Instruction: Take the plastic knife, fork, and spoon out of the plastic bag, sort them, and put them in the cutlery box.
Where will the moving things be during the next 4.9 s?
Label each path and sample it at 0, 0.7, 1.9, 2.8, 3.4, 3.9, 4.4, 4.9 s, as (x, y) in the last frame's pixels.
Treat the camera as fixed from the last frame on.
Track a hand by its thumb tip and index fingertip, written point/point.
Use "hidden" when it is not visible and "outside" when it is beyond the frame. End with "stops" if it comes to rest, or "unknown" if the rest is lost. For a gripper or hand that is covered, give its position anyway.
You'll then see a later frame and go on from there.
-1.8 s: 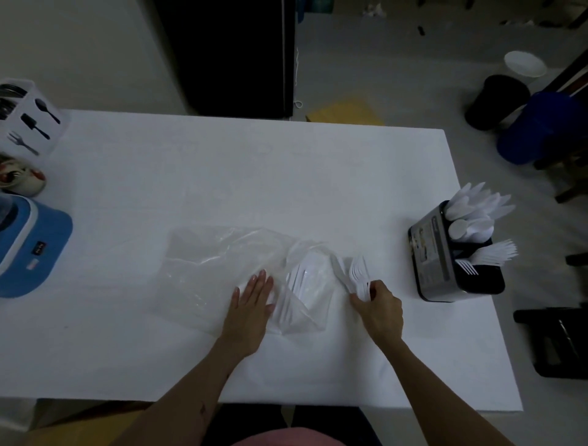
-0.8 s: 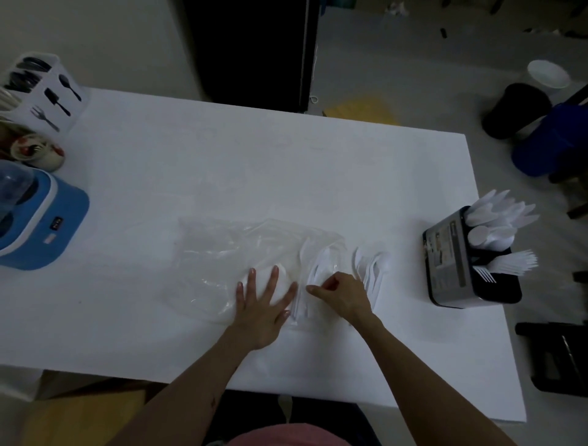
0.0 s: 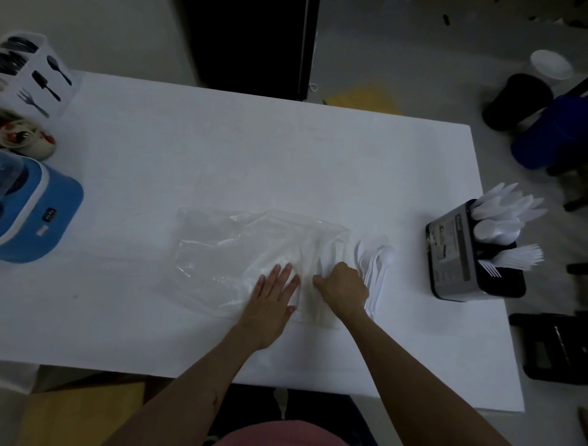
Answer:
clear plastic bag: (257, 265) (255, 264) (203, 249) (144, 243) stops
handful of white plastic cutlery: (331, 259) (339, 254) (344, 263) (343, 274) hidden hidden hidden hidden
bunch of white plastic knives: hidden hidden hidden hidden (299, 276) (304, 284) (289, 288) (304, 288)
left hand: (292, 305)/(292, 280) (292, 309)/(286, 281) (293, 284)/(291, 259) (347, 289)/(330, 281) (304, 280)/(301, 275) (308, 261)/(317, 269) (295, 278)/(298, 277) (307, 280)/(311, 275)
right hand: (315, 273)/(332, 276) (323, 272)/(341, 268) (338, 282)/(355, 272) (373, 276)/(378, 275) (332, 289)/(344, 291) (316, 303)/(321, 305) (331, 298)/(340, 302) (341, 294)/(345, 296)

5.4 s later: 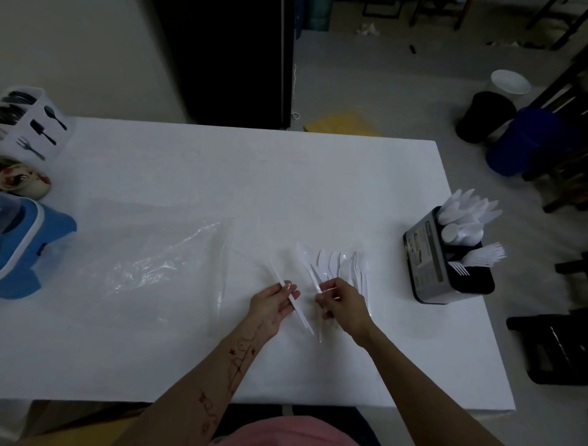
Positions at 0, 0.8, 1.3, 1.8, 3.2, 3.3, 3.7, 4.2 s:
bunch of white plastic knives: (291, 299) (285, 288) (277, 288) (277, 297) (283, 300) stops
left hand: (293, 290)/(294, 286) (291, 289)/(292, 286) (282, 287)/(284, 282) (285, 298)/(288, 295) (290, 302)/(293, 298) (295, 303)/(297, 298) (288, 296)/(292, 292) (289, 298)/(292, 293)
right hand: (320, 297)/(321, 293) (301, 321)/(300, 299) (309, 311)/(327, 312) (327, 315)/(331, 310) (325, 316)/(325, 310) (318, 311)/(319, 304) (311, 299)/(311, 302) (324, 314)/(330, 313)

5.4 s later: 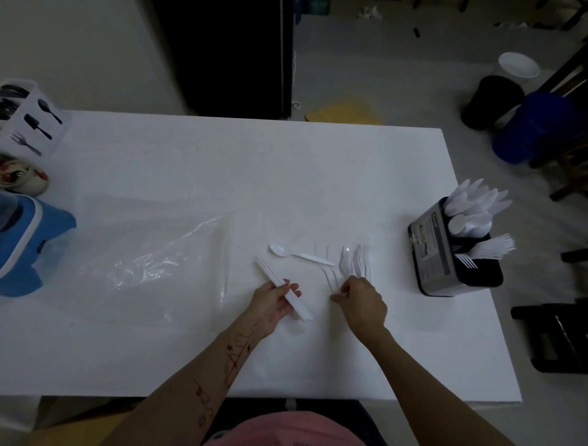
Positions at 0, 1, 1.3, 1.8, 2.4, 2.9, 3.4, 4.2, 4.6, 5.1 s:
bunch of white plastic knives: (284, 289) (292, 292) (292, 289) (293, 293) (293, 292) (292, 292) (291, 294) (297, 290) (298, 286) (292, 296)
left hand: (290, 289)/(291, 284) (298, 290)/(300, 286) (299, 288)/(302, 285) (298, 289)/(299, 285) (298, 288)/(300, 284) (299, 289)/(301, 285) (298, 292)/(300, 287) (304, 287)/(305, 283) (305, 282)/(311, 284) (297, 289)/(302, 290)
right hand: (333, 292)/(344, 293) (330, 305)/(331, 295) (314, 300)/(312, 296) (344, 294)/(349, 295) (342, 296)/(346, 296) (343, 299)/(347, 298) (339, 294)/(344, 294) (326, 287)/(334, 283) (321, 301)/(313, 294) (344, 297)/(341, 290)

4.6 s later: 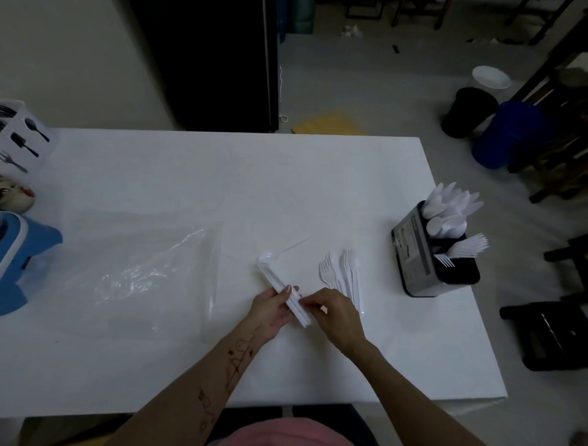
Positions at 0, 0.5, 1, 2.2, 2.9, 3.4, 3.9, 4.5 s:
bunch of white plastic knives: (286, 292) (280, 302) (278, 300) (283, 284) (404, 164) (424, 166) (424, 174) (436, 190)
white plastic fork: (328, 278) (321, 281) (310, 272) stops
left hand: (292, 288)/(298, 289) (284, 295)/(290, 296) (285, 293)/(287, 292) (294, 279)/(299, 278) (416, 174)/(417, 165) (437, 174)/(436, 167) (443, 182)/(436, 176) (435, 197)/(443, 201)
right hand: (308, 306)/(301, 299) (331, 301)/(328, 294) (337, 297)/(344, 293) (306, 298)/(302, 291) (449, 195)/(438, 185) (463, 189)/(449, 180) (464, 186)/(453, 179) (457, 175)/(448, 165)

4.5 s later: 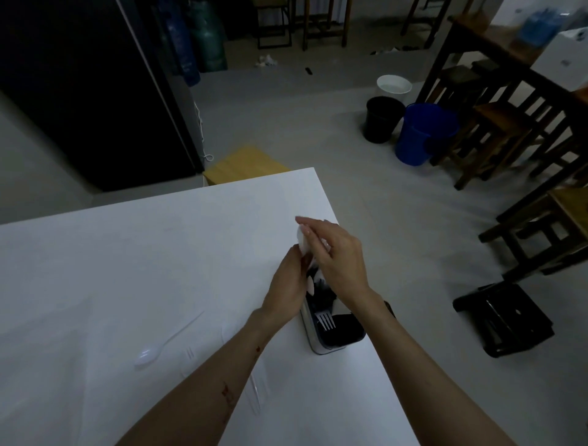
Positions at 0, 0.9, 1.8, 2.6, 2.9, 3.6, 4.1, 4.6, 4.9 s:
bunch of mixed white plastic cutlery: (255, 386) (255, 386) (255, 386) (255, 386) (255, 386) (255, 386) (241, 352) (220, 361) (220, 373)
bunch of white plastic knives: (305, 241) (313, 252) stops
white plastic knife: hidden (218, 353) (224, 362) (215, 368) (218, 366) (180, 377) (180, 386) (173, 393) (175, 395)
white plastic spoon: hidden hidden hidden hidden hidden hidden (251, 341) (231, 351) (236, 350)
left hand: (303, 252)/(316, 251) (196, 373)/(206, 349) (179, 425)/(195, 400) (171, 376)/(186, 376) (172, 373)/(191, 374) (180, 367)/(191, 362) (176, 368)/(186, 367) (170, 374)/(181, 373) (171, 377)/(183, 373)
right hand: (307, 230)/(300, 219) (231, 354)/(228, 348) (238, 379)/(248, 376) (235, 385)/(240, 385) (231, 386)/(237, 388) (201, 398)/(203, 398) (252, 372)/(262, 355) (236, 378)/(246, 367) (250, 370)/(261, 361)

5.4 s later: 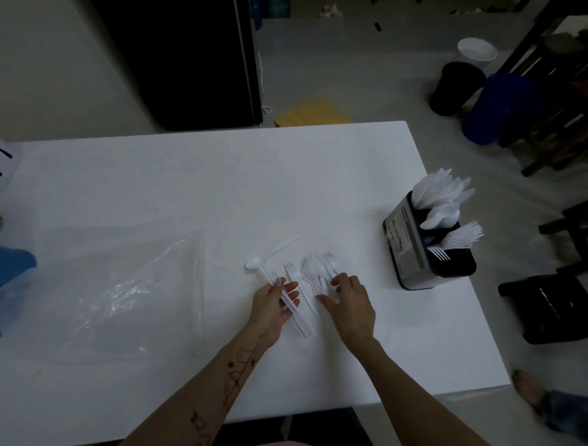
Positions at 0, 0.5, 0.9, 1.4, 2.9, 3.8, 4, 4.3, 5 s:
white plastic spoon: (270, 255) (270, 255) (270, 255) (270, 255) (270, 255) (262, 247) (259, 278) (254, 298) (262, 302)
white plastic knife: (284, 297) (286, 298) (349, 202) (414, 164) hidden hidden hidden hidden hidden
left hand: (281, 281)/(288, 282) (281, 279)/(286, 279) (357, 201)/(361, 188) (424, 167)/(423, 162) (280, 281)/(285, 268) (259, 290)/(263, 281) (260, 268)/(272, 270) (250, 280)/(260, 284) (267, 292)/(273, 288)
right hand: (318, 295)/(332, 282) (314, 299)/(312, 288) (390, 222)/(384, 216) (471, 180)/(463, 171) (325, 272)/(319, 264) (282, 254)/(282, 249) (271, 289)/(270, 285) (315, 302)/(318, 293) (341, 299)/(343, 301)

